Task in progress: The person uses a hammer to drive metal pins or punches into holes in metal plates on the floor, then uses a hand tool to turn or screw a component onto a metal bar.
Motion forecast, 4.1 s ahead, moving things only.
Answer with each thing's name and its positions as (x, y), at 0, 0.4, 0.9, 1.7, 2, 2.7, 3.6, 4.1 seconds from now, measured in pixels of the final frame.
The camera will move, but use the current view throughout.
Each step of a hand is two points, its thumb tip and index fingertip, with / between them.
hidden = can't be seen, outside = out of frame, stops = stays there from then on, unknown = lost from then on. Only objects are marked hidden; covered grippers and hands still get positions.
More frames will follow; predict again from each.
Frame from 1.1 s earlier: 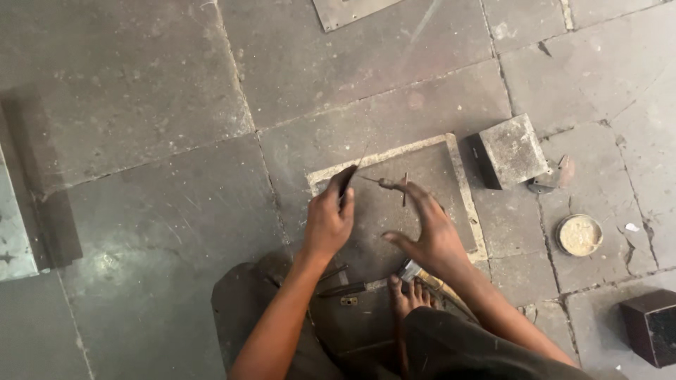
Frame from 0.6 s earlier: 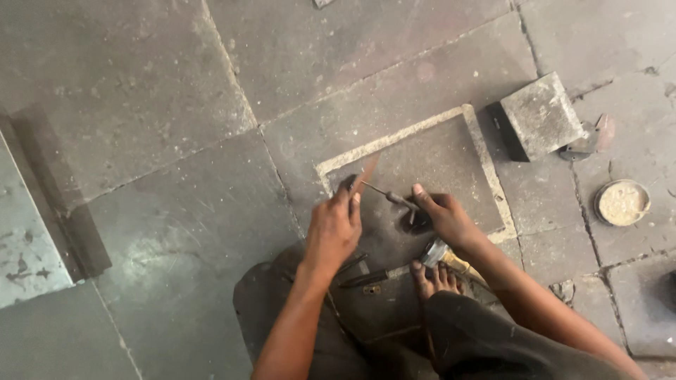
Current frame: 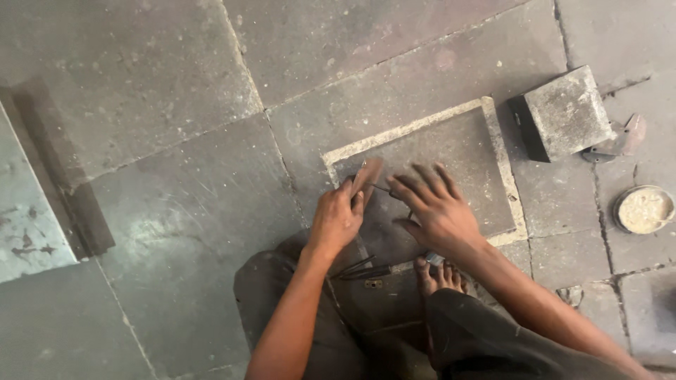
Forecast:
rust-brown flat metal bar: (356, 197) (355, 207) (356, 205) (350, 238) (359, 236) (359, 232) (362, 241) (359, 240)
T-handle tap wrench: (395, 194) (383, 190) (378, 179) (402, 210) (402, 206) (406, 211) (415, 216) (407, 221)
left hand: (360, 192)/(356, 182) (361, 189)/(355, 187) (362, 178)/(355, 176) (358, 210)/(377, 189) (368, 214)/(376, 184) (372, 213)/(379, 182) (374, 226)/(375, 193) (371, 223)/(372, 193)
right hand: (397, 218)/(400, 176) (383, 200)/(376, 185) (381, 189)/(374, 171) (415, 220)/(419, 191) (436, 216)/(432, 193) (425, 214)/(434, 180) (424, 227)/(424, 201) (423, 234)/(432, 200)

